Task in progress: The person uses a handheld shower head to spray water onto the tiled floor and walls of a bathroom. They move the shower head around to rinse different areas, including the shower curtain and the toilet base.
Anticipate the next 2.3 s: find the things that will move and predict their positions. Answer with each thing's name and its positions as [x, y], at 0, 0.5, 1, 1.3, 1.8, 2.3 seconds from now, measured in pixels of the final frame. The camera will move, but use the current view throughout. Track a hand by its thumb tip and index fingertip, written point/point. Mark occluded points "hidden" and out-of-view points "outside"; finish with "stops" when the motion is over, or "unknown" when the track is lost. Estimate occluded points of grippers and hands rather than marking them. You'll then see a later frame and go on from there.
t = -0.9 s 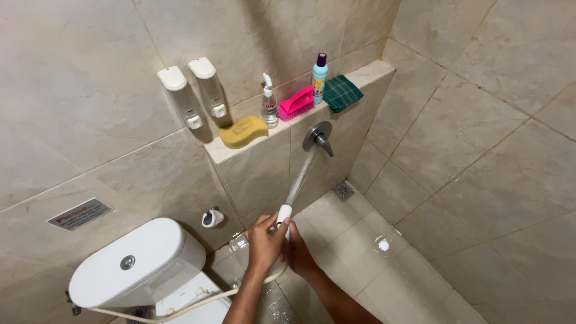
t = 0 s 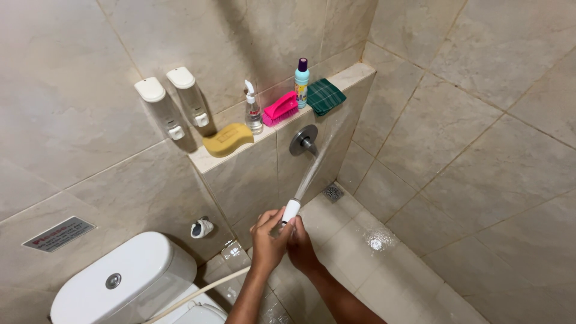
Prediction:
white handheld sprayer with hose: [290, 214] [290, 215] [292, 221] [279, 223] [248, 230] [223, 241]
left hand: [292, 220]/[284, 207] [292, 224]/[283, 207] [295, 230]/[286, 215] [283, 233]/[275, 220] [250, 239]/[240, 226] [226, 249]/[214, 239]
right hand: [287, 225]/[283, 222] [284, 226]/[283, 215] [288, 234]/[286, 233] [276, 238]/[275, 235] [247, 246]/[247, 243] [225, 259]/[225, 256]

